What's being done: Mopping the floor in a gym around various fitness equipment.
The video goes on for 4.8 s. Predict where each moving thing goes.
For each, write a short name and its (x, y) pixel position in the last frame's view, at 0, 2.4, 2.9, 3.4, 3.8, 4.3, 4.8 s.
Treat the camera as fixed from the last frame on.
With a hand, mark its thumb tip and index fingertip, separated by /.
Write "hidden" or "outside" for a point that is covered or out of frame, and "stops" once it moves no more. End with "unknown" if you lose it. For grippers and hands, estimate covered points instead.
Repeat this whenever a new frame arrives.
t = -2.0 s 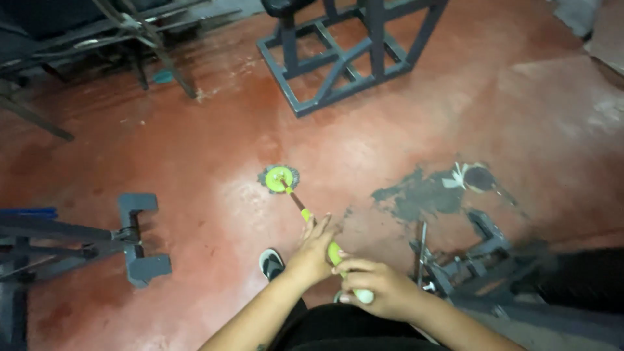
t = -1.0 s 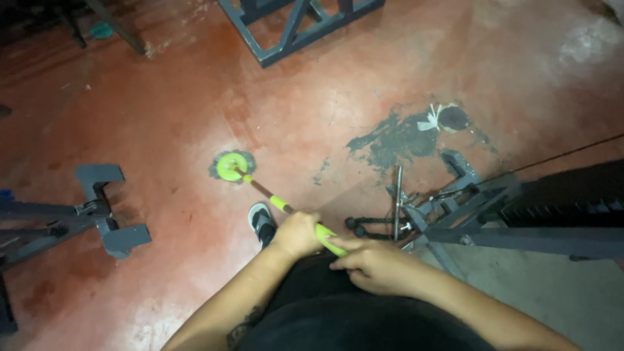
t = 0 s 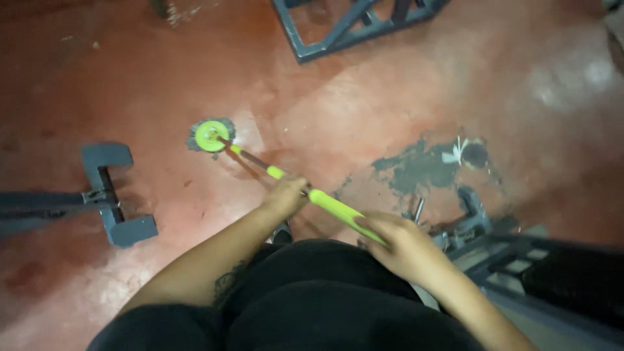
lime green spin mop: (276, 173) (340, 24) (290, 21) outside (412, 6) (356, 28) (310, 86)
left hand: (306, 194)/(306, 187) (370, 7)/(369, 8) (314, 15)/(305, 14) outside outside (385, 17)/(366, 12) (337, 54)/(319, 60)

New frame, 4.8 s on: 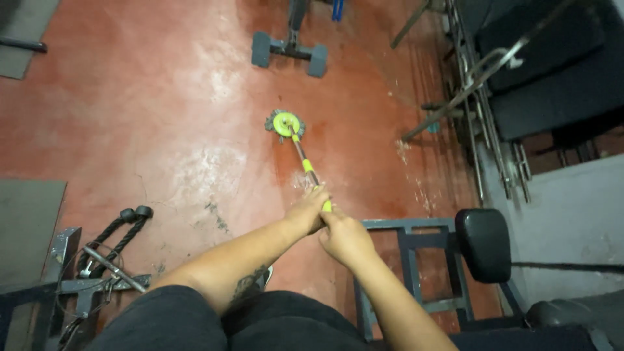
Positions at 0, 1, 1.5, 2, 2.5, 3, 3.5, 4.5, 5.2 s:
lime green spin mop: (307, 166) outside outside (364, 334) outside outside outside outside outside
left hand: (331, 213)/(330, 196) outside outside outside outside outside outside outside outside
right hand: (325, 231)/(322, 217) outside outside outside outside outside outside outside outside

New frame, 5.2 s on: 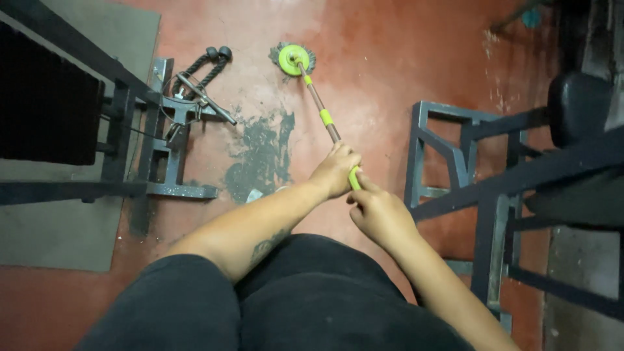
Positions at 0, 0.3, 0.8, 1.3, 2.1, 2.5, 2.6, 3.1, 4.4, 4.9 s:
lime green spin mop: (326, 117) (347, 210) (389, 298) (394, 239) (392, 163) (392, 195) (388, 191) (389, 162) (349, 288) (371, 219)
left hand: (360, 174)/(358, 168) (384, 273)/(377, 262) outside (401, 310)/(405, 297) (383, 233)/(395, 218) (378, 278)/(381, 261) (374, 269)/(376, 253) (365, 220)/(373, 208) (311, 338)/(324, 335) (338, 259)/(347, 256)
right hand: (356, 210)/(352, 204) (376, 324)/(371, 311) outside outside/(382, 342) (386, 252)/(386, 246) (355, 299)/(360, 293) (352, 287)/(357, 284) (355, 229)/(352, 228) outside (324, 287)/(322, 288)

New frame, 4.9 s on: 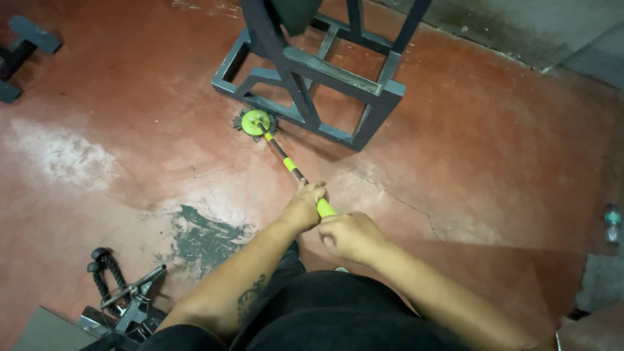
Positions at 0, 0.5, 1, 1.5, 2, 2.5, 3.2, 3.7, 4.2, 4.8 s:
lime green spin mop: (290, 165) (346, 229) (360, 254) (326, 217) (372, 251) (368, 258) (371, 266) (384, 234) (425, 184) (496, 106)
left hand: (325, 210)/(326, 201) (392, 289)/(385, 274) (395, 315)/(402, 301) (353, 257)/(358, 249) (401, 302)/(405, 291) (383, 320)/(391, 311) (382, 329)/(393, 323) (385, 290)/(399, 278) (420, 257)/(427, 242) (487, 149)/(492, 147)
right hand: (326, 240)/(327, 242) (396, 348)/(399, 348) outside (359, 309)/(363, 307) outside outside outside (366, 323)/(366, 327) (406, 265)/(406, 273) (494, 168)/(489, 167)

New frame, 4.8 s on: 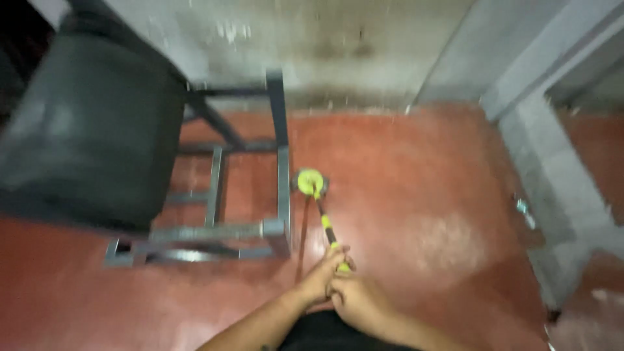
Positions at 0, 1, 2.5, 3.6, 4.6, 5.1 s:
lime green spin mop: (326, 222) (317, 115) (334, 168) (350, 126) (369, 95) (385, 186)
left hand: (342, 254)/(349, 246) (338, 160)/(336, 154) (352, 220)/(352, 216) (373, 178)/(371, 170) (389, 138)/(383, 132) (412, 242)/(405, 240)
right hand: (336, 291)/(332, 291) (323, 151)/(320, 141) (333, 210)/(338, 202) (338, 164)/(346, 158) (369, 118)/(373, 118) (386, 229)/(393, 225)

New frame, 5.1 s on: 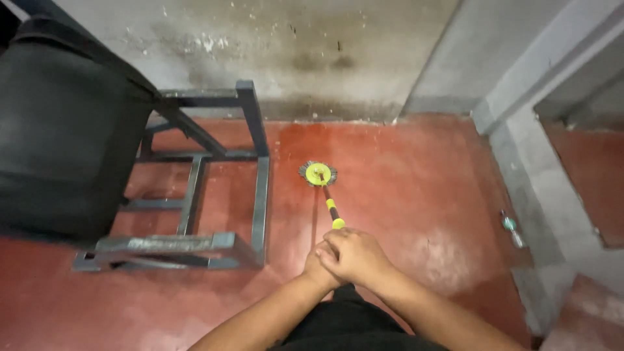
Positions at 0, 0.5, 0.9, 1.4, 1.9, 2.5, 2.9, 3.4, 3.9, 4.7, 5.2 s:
lime green spin mop: (331, 204) (314, 288) (310, 263) (343, 179) (368, 134) (359, 197) (354, 296) outside (355, 278) (405, 186) (391, 202)
left hand: (358, 263)/(353, 260) outside outside/(346, 337) (372, 252)/(371, 235) (390, 187)/(387, 178) (379, 268)/(377, 252) outside outside outside/(374, 333) (419, 247)/(416, 230) (407, 272)/(400, 251)
right hand: (320, 252)/(330, 246) outside outside/(298, 338) (331, 238)/(339, 227) (368, 174)/(372, 170) (349, 262)/(354, 246) outside outside outside/(341, 347) (398, 237)/(404, 231) (391, 262)/(392, 256)

